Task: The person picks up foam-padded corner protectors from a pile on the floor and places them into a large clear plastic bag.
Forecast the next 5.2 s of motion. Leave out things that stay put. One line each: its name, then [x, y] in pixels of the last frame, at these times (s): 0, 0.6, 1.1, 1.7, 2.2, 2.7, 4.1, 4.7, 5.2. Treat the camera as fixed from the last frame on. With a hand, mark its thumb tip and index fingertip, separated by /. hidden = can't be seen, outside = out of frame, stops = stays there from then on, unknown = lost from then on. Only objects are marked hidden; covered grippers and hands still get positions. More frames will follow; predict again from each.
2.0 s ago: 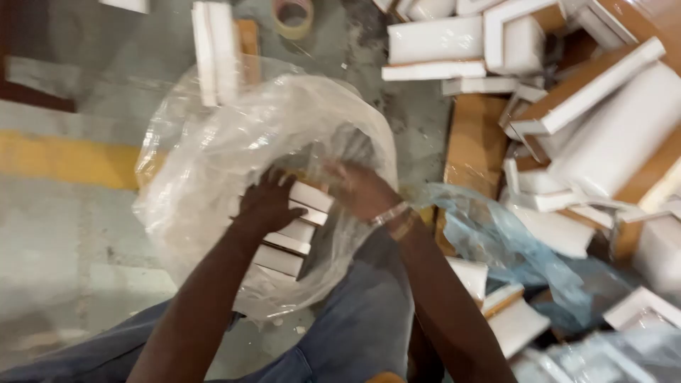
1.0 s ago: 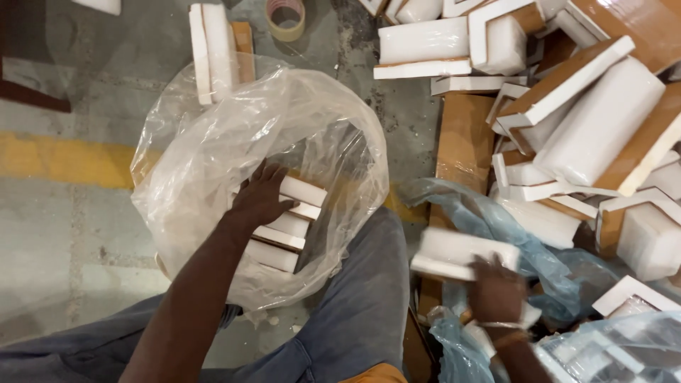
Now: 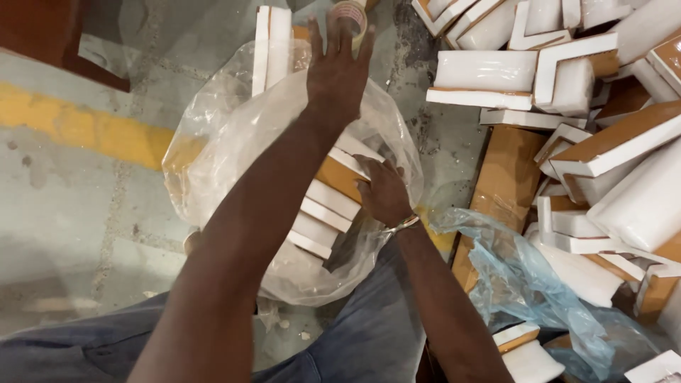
large clear plastic bag: [293, 181] [311, 185] [298, 185] [323, 187] [322, 193] [307, 188] [294, 149] [304, 143] [304, 143]
foam-padded cardboard corner protector: [346, 167] [330, 167] [314, 167] [341, 172] [341, 172] [341, 172] hidden [330, 113] hidden
foam-padded cardboard corner protector: [646, 204] [646, 204] [646, 204] [646, 204] [417, 294] [352, 153] [347, 108] [355, 89] [365, 132]
left hand: [356, 106]/[366, 20] [379, 71]/[388, 63] [377, 62]/[374, 45] [375, 95]/[375, 44] [354, 94]/[346, 48] [355, 103]/[352, 76] [358, 121]/[358, 88] [352, 150]/[353, 113] [371, 107]/[370, 50]
right hand: [360, 182]/[357, 154] [329, 183]/[328, 158] [310, 194]/[309, 165] [659, 241]/outside [449, 318]/[453, 271] [347, 179]/[356, 157] [357, 119]/[359, 88] [363, 111]/[363, 71] [327, 148]/[326, 121]

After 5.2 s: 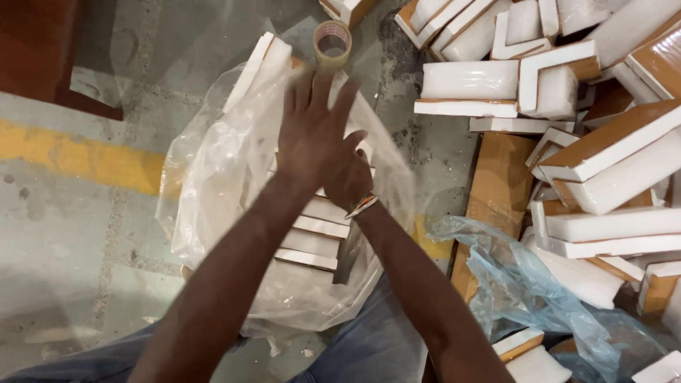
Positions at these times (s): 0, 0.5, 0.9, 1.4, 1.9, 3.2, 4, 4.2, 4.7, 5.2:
large clear plastic bag: [287, 197] [290, 212] [275, 225] [303, 216] [351, 209] [268, 222] [317, 197] stops
foam-padded cardboard corner protector: [615, 157] [615, 157] [615, 157] [615, 157] [615, 157] [316, 207] [316, 239] stops
left hand: [360, 135]/[353, 82] [366, 166]/[403, 136] [327, 181]/[355, 151] [249, 210]/[216, 136] [337, 129]/[310, 104] [215, 280]/[181, 229] [360, 201]/[362, 177] [353, 178]/[350, 141] [351, 154]/[350, 133] [344, 153]/[345, 153]
right hand: [322, 175]/[319, 148] [309, 192]/[307, 168] [294, 203]/[293, 176] [302, 212]/[304, 182] [650, 187]/outside [327, 236]/[313, 206] [360, 132]/[364, 109] [358, 127]/[376, 110] [350, 140]/[349, 134] [342, 135]/[335, 116]

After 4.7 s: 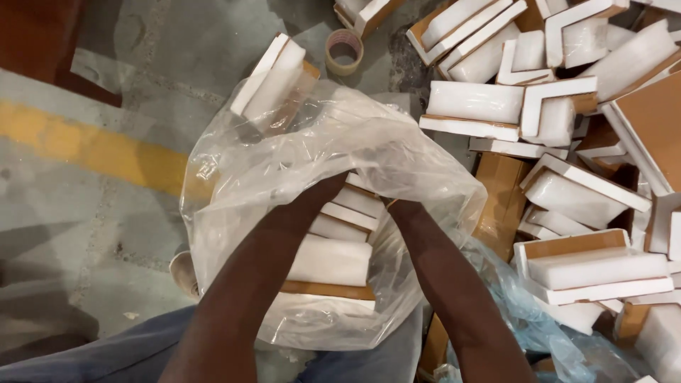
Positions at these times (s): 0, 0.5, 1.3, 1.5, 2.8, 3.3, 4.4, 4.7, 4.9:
foam-padded cardboard corner protector: [364, 183] [359, 190] [353, 194] [356, 192] [359, 194] [367, 195] [387, 262] stops
foam-padded cardboard corner protector: [330, 271] [330, 271] [330, 271] [330, 271] [330, 271] [330, 271] [334, 284] [335, 273] [352, 239]
left hand: [353, 172]/[355, 151] [345, 170]/[346, 170] [324, 187]/[324, 185] [327, 191]/[324, 189] [342, 213]/[315, 199] [351, 228]/[327, 184] [326, 230]/[318, 197] [285, 288]/[247, 267] [292, 330]/[233, 328]
right hand: [356, 160]/[356, 154] [354, 157]/[350, 137] [366, 167]/[363, 140] [365, 170]/[363, 139] [344, 166]/[342, 147] [338, 176]/[336, 157] [341, 274]/[347, 229] [342, 264]/[360, 228] [360, 229]/[383, 205]

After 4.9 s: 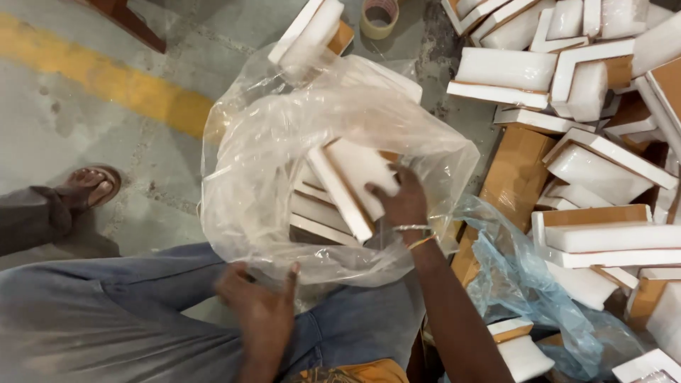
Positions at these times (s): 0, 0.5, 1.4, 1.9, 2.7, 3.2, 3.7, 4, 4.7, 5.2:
large clear plastic bag: [332, 172] [336, 126] [301, 142] [284, 139] [252, 153] [250, 149] [259, 158] [267, 163] [246, 155] [236, 150]
foam-padded cardboard corner protector: [353, 186] [378, 156] [287, 176] [283, 180] [251, 175] [241, 167] [284, 188] [284, 144] [246, 148] [226, 183]
left hand: [292, 270]/[239, 261] [320, 142]/[316, 110] [237, 193]/[218, 162] [244, 185]/[237, 159] [206, 181]/[200, 157] [192, 177]/[177, 164] [191, 185]/[176, 166] [194, 187]/[173, 164] [215, 193]/[204, 161] [189, 197]/[188, 169]
right hand: [365, 187]/[390, 167] [369, 184]/[397, 181] [310, 176]/[315, 140] [267, 169]/[291, 154] [259, 155]/[266, 128] [215, 178]/[245, 117] [281, 191]/[297, 154] [330, 147]/[345, 145] [220, 199]/[233, 153] [209, 170]/[212, 133]

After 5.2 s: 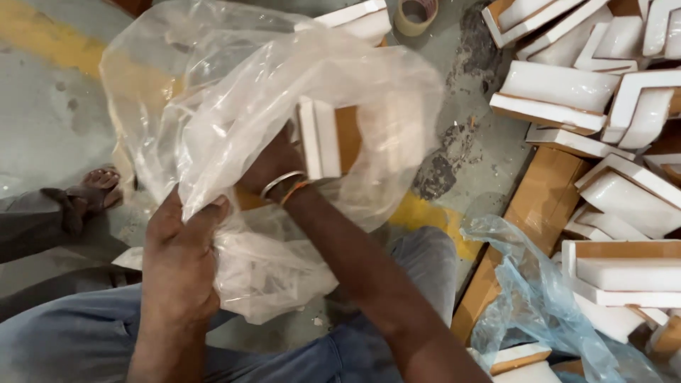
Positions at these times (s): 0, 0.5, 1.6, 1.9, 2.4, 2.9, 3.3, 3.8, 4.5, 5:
large clear plastic bag: [271, 154] [351, 172] [310, 200] [333, 199] [337, 188] [396, 187] [381, 211] [378, 221] [397, 223] [385, 212]
foam-padded cardboard corner protector: [255, 186] [357, 186] [290, 207] [306, 202] [385, 233] [385, 233] [385, 233] [363, 227] [359, 247] [359, 247]
foam-padded cardboard corner protector: [626, 272] [626, 272] [626, 272] [626, 272] [626, 272] [626, 272] [626, 272] [626, 272] [626, 272] outside
left hand: [222, 205]/[221, 174] [258, 219]/[268, 185] [218, 266]/[182, 266] [296, 211]/[226, 129] [262, 153]/[250, 125] [301, 165]/[293, 143] [309, 197]/[270, 161] [318, 188]/[307, 180] [311, 167]/[299, 160] [308, 165]/[304, 148]
right hand: [236, 168]/[241, 128] [352, 157]/[367, 131] [277, 237]/[281, 177] [280, 231]/[286, 184] [400, 195]/[449, 196] [543, 202]/[529, 184] [500, 252]/[555, 246] [341, 247]/[351, 201] [547, 253]/[607, 239] [659, 304]/outside

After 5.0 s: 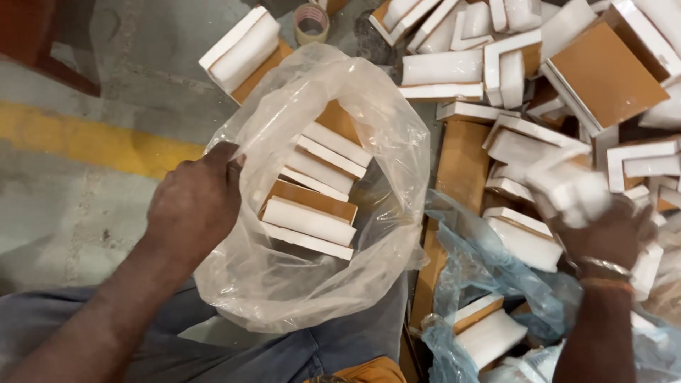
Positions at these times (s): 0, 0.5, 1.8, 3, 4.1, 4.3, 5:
large clear plastic bag: [314, 191] [307, 188] [323, 199] [288, 204] [292, 205] [295, 209] [321, 217]
foam-padded cardboard corner protector: [569, 186] [293, 177] [308, 217] stops
foam-padded cardboard corner protector: [524, 239] [524, 239] [536, 238] [322, 175] [310, 192] [324, 190] [324, 190]
left hand: [237, 163]/[232, 153] [224, 161]/[225, 145] [261, 154]/[239, 132] [275, 138]/[270, 138] [282, 119]/[275, 116] [287, 120]/[279, 118] [295, 135]/[289, 115]
right hand: [553, 221]/[597, 195] [297, 210]/[316, 161] [537, 230]/[550, 207] [344, 192]/[340, 150] [310, 205]/[313, 178] [347, 166]/[348, 160] [417, 228]/[421, 211]

